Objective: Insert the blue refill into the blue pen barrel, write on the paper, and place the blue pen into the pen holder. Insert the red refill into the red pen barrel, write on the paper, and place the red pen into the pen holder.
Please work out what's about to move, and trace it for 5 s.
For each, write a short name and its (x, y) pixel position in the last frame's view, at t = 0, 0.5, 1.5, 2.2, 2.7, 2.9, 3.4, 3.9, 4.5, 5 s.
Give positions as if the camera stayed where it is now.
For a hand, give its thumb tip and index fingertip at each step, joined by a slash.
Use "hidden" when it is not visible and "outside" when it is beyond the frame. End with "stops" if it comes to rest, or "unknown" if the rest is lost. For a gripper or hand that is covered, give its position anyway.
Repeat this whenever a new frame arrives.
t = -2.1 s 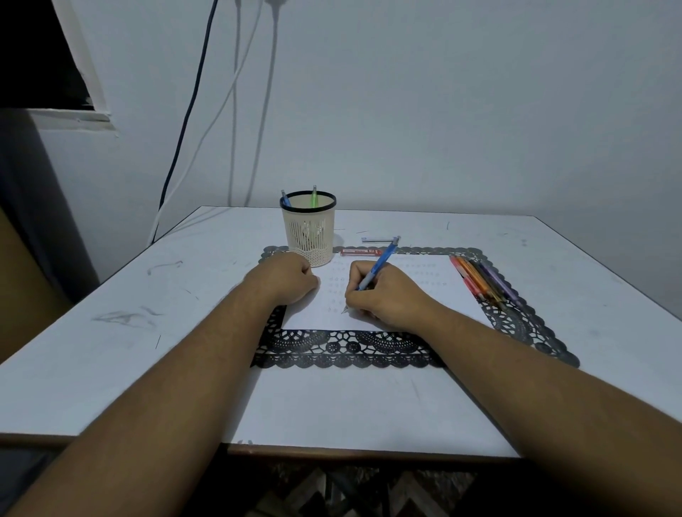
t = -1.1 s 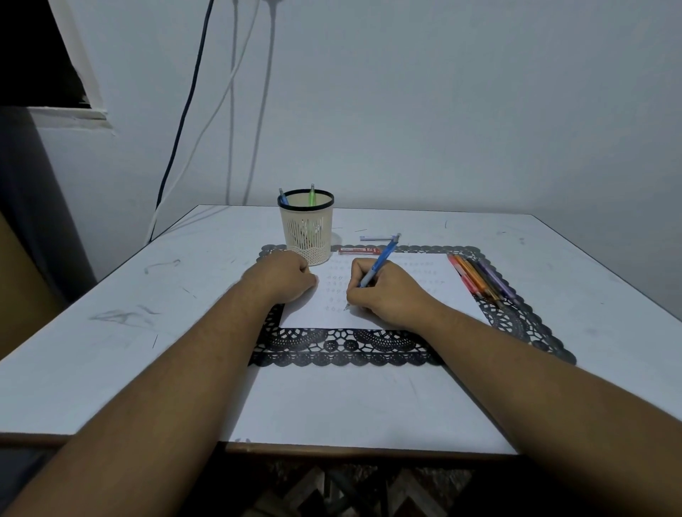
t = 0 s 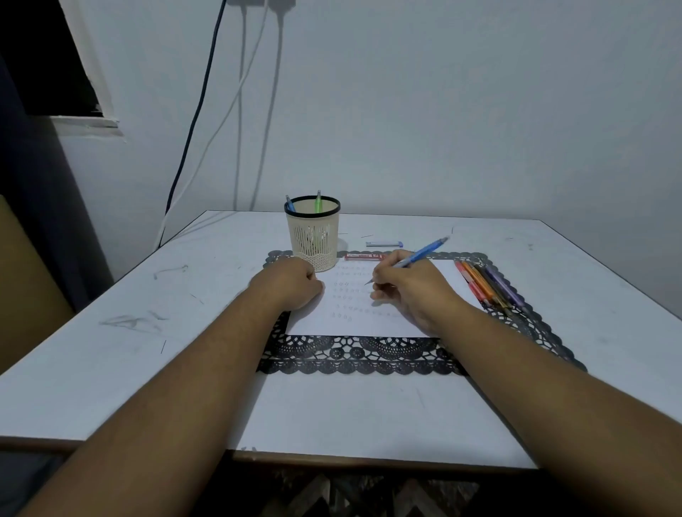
blue pen: (410, 259) (412, 225) (329, 181) (319, 207) stops
red pen: (471, 284) (471, 284) (471, 284) (471, 284) (471, 284) (471, 284) (471, 284) (474, 285) (396, 286) (367, 295)
left hand: (317, 282)/(308, 292) (296, 218)/(288, 222) (318, 253)/(274, 212) (315, 236)/(273, 190) (376, 292)/(372, 271) (372, 293)/(367, 274) (371, 295)/(368, 274) (371, 296)/(367, 275) (376, 293)/(381, 262) (355, 292)/(354, 288)
right hand: (373, 279)/(380, 275) (400, 224)/(407, 221) (325, 187)/(324, 152) (373, 209)/(365, 210) (384, 287)/(396, 294) (395, 275)/(406, 281) (473, 293)/(483, 286) (478, 299)/(481, 289) (393, 285)/(402, 289) (404, 295)/(404, 294)

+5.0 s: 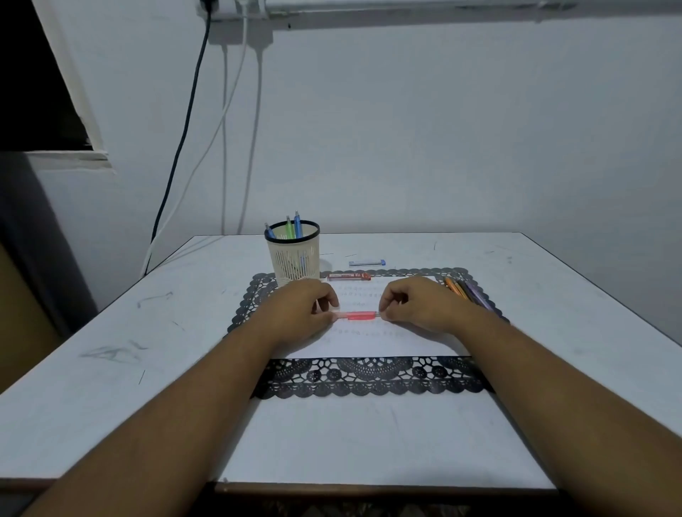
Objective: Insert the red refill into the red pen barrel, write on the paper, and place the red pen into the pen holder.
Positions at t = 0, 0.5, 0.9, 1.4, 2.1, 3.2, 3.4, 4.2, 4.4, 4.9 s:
left hand: (335, 313)/(335, 309) (336, 312)/(333, 315) (336, 312)/(335, 315) (339, 313)/(336, 315) (339, 312)/(337, 315) (343, 314)/(342, 316) (343, 314)/(343, 315) (342, 291)/(348, 266) (343, 289)/(348, 265) (342, 284)/(348, 281)
right hand: (383, 314)/(383, 313) (382, 313)/(386, 314) (376, 305)/(378, 308) (389, 314)/(389, 315) (386, 314)/(388, 316) (392, 281)/(387, 285) (372, 271)/(369, 266) (373, 269)/(369, 271) (357, 280)/(350, 280) (352, 273)/(348, 263)

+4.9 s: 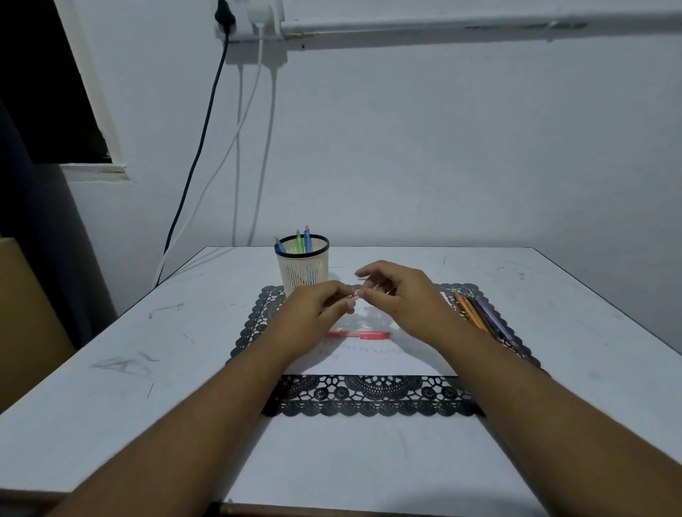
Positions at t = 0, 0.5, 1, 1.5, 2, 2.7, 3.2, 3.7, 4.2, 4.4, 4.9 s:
red and clear refill case: (352, 292) (347, 291) (349, 288) (348, 285) (345, 277) (341, 267) (344, 270) (356, 286) (359, 287) (356, 287) (351, 283)
left hand: (351, 300)/(357, 297) (352, 303)/(352, 293) (352, 298)/(352, 289) (348, 295)/(348, 283) (349, 282)/(347, 260) (337, 268)/(339, 256) (339, 273)/(340, 261) (349, 307)/(350, 286) (353, 310)/(355, 292) (352, 309)/(354, 290) (346, 289)/(349, 276)
right hand: (361, 290)/(357, 279) (362, 282)/(358, 278) (363, 283)/(358, 275) (365, 272)/(359, 281) (361, 286)/(359, 286) (362, 287)/(352, 290) (360, 290)/(353, 294) (381, 269)/(380, 273) (380, 268)/(378, 270) (376, 277)/(374, 275) (375, 286)/(370, 289)

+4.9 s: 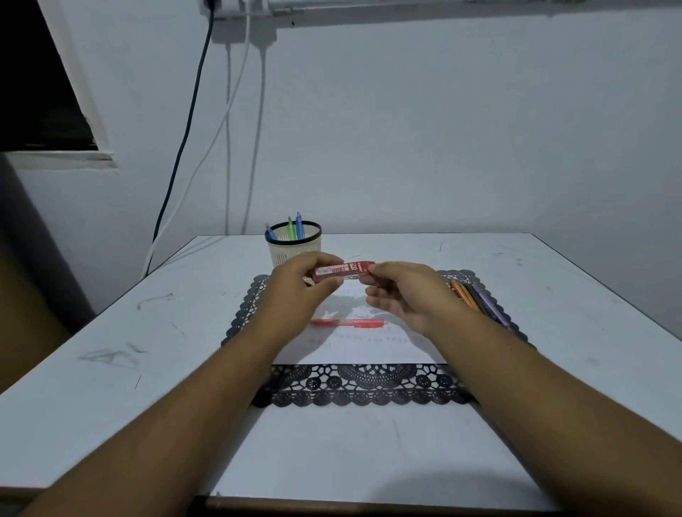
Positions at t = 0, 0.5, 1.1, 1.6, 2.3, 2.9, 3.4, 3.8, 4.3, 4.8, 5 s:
thin refill lead: hidden hidden hidden hidden hidden hidden hidden (359, 264) (369, 253) hidden hidden
left hand: (339, 275)/(342, 262) (340, 264)/(339, 255) (342, 269)/(339, 258) (343, 270)/(341, 260) (336, 268)/(334, 261) (334, 271)/(335, 262) (335, 279)/(335, 274) (341, 285)/(338, 279) (345, 295)/(349, 273) (342, 284)/(338, 238) (338, 282)/(335, 246)
right hand: (369, 272)/(364, 276) (354, 274)/(347, 282) (353, 277)/(344, 283) (352, 280)/(345, 285) (356, 274)/(351, 278) (366, 261)/(361, 271) (366, 261)/(370, 260) (371, 252)/(374, 244) (377, 237)/(379, 231) (408, 230)/(407, 227) (402, 235)/(402, 233)

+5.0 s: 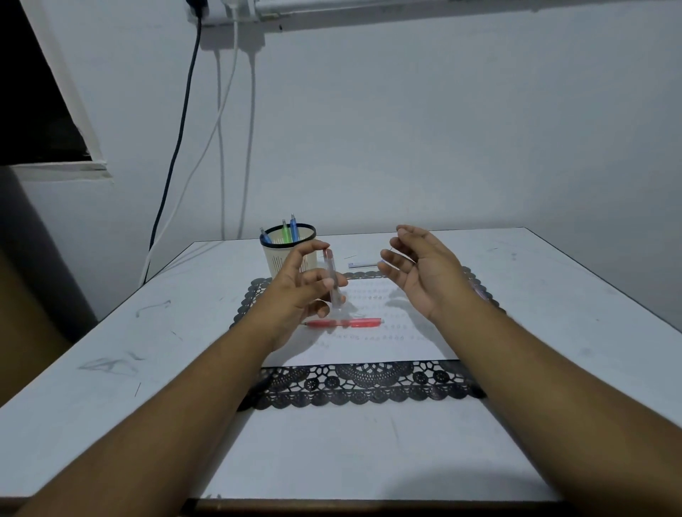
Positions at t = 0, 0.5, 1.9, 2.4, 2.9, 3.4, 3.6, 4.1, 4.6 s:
red pen: (343, 323) (343, 323) (343, 293) (343, 289) (343, 289) (344, 287) stops
red and clear refill case: (332, 277) (364, 266) (364, 281) stops
left hand: (333, 283)/(329, 247) (346, 265)/(358, 258) (334, 295)/(334, 300) (334, 292)/(337, 294) (336, 291)/(339, 292) stops
right hand: (395, 234)/(395, 232) (403, 243)/(404, 236) (393, 249)/(395, 246) (393, 243)/(395, 238) (394, 241)/(395, 239) (390, 242)/(391, 240) (389, 242)/(390, 241) (389, 241)/(390, 240) (379, 251)/(380, 252)

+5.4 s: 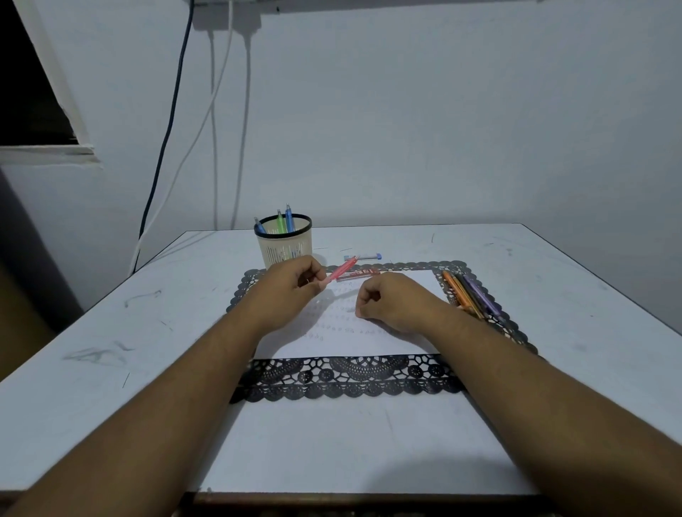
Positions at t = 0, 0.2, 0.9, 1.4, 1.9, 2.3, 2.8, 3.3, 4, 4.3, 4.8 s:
red pen: (331, 277) (331, 282) (334, 283) (333, 283) (334, 284) (331, 282) (332, 285) (333, 283) (337, 284) (338, 284) (359, 257)
left hand: (324, 281)/(323, 284) (323, 285)/(323, 288) (326, 286)/(329, 288) (327, 285)/(330, 287) (325, 286)/(329, 290) (322, 284)/(323, 288) (323, 288)/(325, 291) (324, 287)/(328, 287) (327, 287)/(328, 289) (331, 286)/(332, 289) (338, 288)/(342, 283)
right hand: (358, 312)/(360, 313) (367, 294)/(365, 299) (366, 263)/(364, 263) (367, 262)/(364, 265) (367, 267)/(365, 272) (362, 317)/(361, 311) (366, 307)/(373, 308) (372, 266)/(372, 261) (368, 262)/(368, 270) (363, 260)/(366, 272) (378, 226)/(367, 226)

